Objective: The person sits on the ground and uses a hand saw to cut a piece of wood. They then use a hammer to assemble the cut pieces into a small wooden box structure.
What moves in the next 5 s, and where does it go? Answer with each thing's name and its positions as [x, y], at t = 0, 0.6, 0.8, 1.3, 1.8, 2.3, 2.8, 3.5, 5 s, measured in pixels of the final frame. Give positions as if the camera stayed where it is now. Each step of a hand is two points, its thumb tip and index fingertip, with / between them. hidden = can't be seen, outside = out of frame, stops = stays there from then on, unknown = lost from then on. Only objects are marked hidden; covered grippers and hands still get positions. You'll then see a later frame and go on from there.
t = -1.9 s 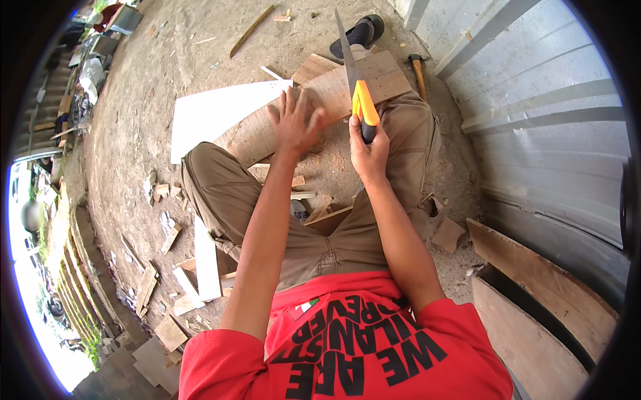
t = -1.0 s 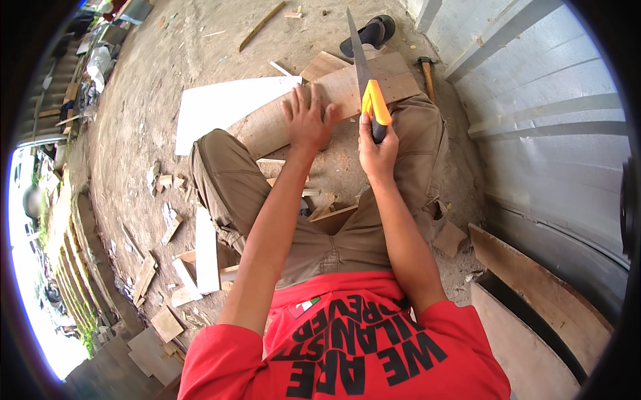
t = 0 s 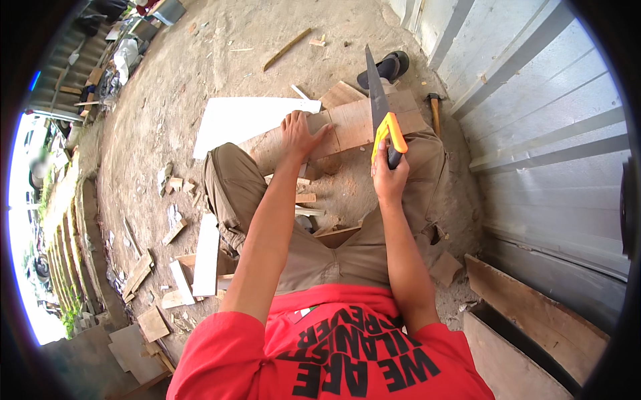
hand saw with orange-yellow handle: [385, 116] [383, 121] [381, 122] [398, 141] [377, 134] [344, 144] [347, 155] [352, 170] [354, 178]
long brown wooden plank: [329, 130] [323, 132] [315, 122] [312, 107] [325, 127] stops
left hand: [328, 125]/[307, 114] [319, 122]/[303, 119] [308, 118]/[294, 110] [310, 119]/[304, 111] [319, 123]/[307, 109] [330, 117]/[315, 109] [330, 119]/[315, 108] [329, 122]/[312, 111] [328, 107]/[315, 107]
right hand: [381, 144]/[377, 153] [375, 156]/[375, 163] [369, 164]/[372, 167] [384, 185]/[383, 186] [370, 177]/[373, 179] [345, 183]/[351, 187] [347, 189]/[351, 194] [350, 202]/[355, 206] [352, 218]/[359, 227]

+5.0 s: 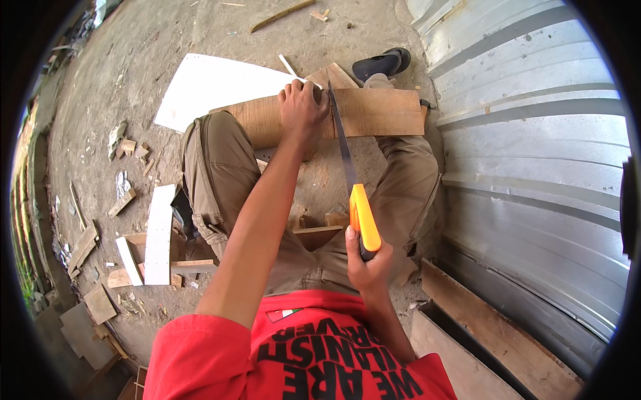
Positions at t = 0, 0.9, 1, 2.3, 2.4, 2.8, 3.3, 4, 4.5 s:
hand saw with orange-yellow handle: [356, 185] [355, 182] [360, 181] [377, 174] [376, 174] [367, 173] [357, 166] [352, 165] [371, 237]
long brown wooden plank: [319, 114] [319, 112] [320, 110] [318, 77] [310, 78] [316, 104] [324, 120] [325, 125] [326, 126]
left hand: [327, 91]/[311, 87] [324, 90]/[309, 86] [323, 89]/[309, 85] [323, 91]/[314, 74] [315, 77]/[308, 66] [320, 83]/[297, 89] [315, 92]/[306, 96] [324, 95]/[314, 97] [320, 93]/[312, 100]
right hand: [350, 228]/[352, 237] [347, 230]/[350, 235] [351, 234]/[354, 239] [363, 218]/[366, 220] [361, 219]/[363, 221] [356, 222]/[359, 223] [348, 214]/[352, 215] [345, 212]/[349, 212] [370, 290]/[373, 295]

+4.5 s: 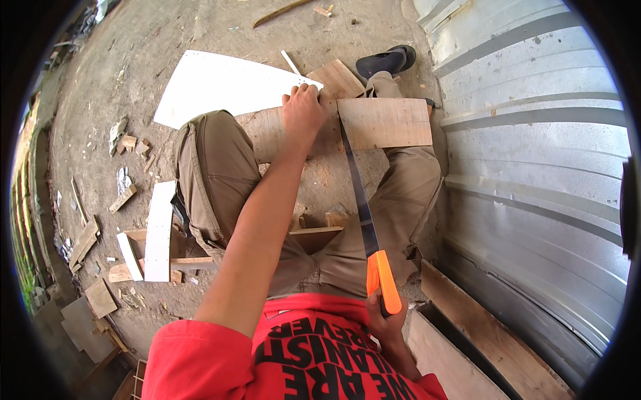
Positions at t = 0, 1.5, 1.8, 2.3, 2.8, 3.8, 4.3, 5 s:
hand saw with orange-yellow handle: [371, 242] [360, 179] [353, 147] [352, 153] [367, 228] [352, 149] [375, 225] [369, 189]
right hand: [367, 295]/[370, 299] [356, 229]/[358, 242] [348, 192]/[351, 208] [344, 192]/[346, 203] [362, 274]/[364, 283] [348, 198]/[354, 204] [373, 287]/[377, 279] [365, 250]/[369, 252]

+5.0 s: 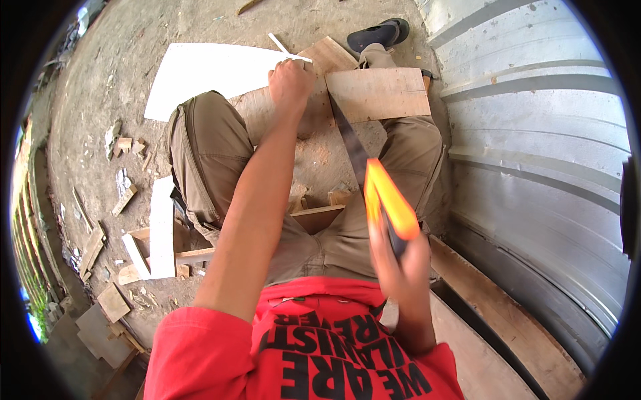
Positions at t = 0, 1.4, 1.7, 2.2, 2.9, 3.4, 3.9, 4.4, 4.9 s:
hand saw with orange-yellow handle: [368, 162] [345, 124] [341, 106] [345, 113] [338, 109] [362, 201] [363, 194] [341, 111] [338, 105]
right hand: [367, 229]/[372, 230] [345, 180]/[350, 181] [340, 150]/[344, 157] [345, 139]/[347, 156] [336, 137]/[341, 155] [362, 232]/[361, 234] [363, 230]/[364, 236] [337, 143]/[343, 161] [336, 136]/[342, 160]

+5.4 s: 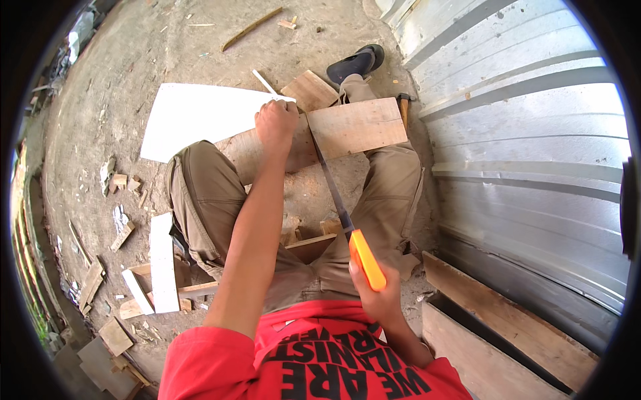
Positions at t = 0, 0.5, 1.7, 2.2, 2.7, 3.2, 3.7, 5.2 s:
hand saw with orange-yellow handle: [350, 226] [341, 203] [318, 144] [350, 221] [323, 153] [326, 159] [356, 240] [351, 221]
right hand: [350, 256]/[351, 266] [339, 238]/[345, 248] [316, 171]/[326, 190] [354, 262]/[359, 270] [325, 183]/[329, 195] [329, 192]/[332, 201] [359, 271]/[359, 272] [354, 252]/[356, 259]

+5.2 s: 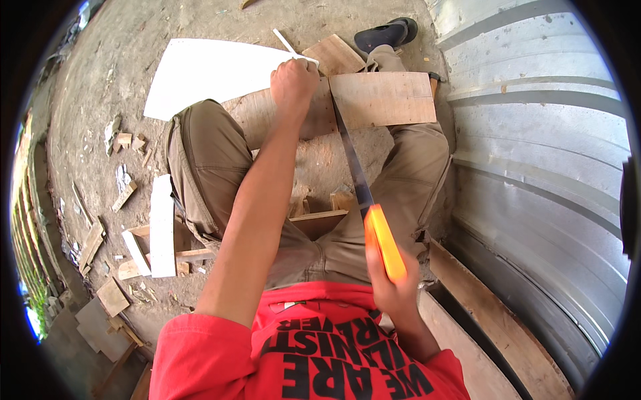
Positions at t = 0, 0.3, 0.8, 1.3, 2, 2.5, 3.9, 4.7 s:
hand saw with orange-yellow handle: [369, 204] [345, 111] [351, 143] [368, 218] [376, 233] [352, 144] [349, 137] [361, 196]
right hand: [368, 240]/[368, 247] [339, 147]/[344, 166] [351, 180]/[353, 194] [365, 251]/[363, 255] [372, 274]/[373, 279] [348, 180]/[353, 193] [345, 175]/[351, 191] [353, 239]/[360, 250]

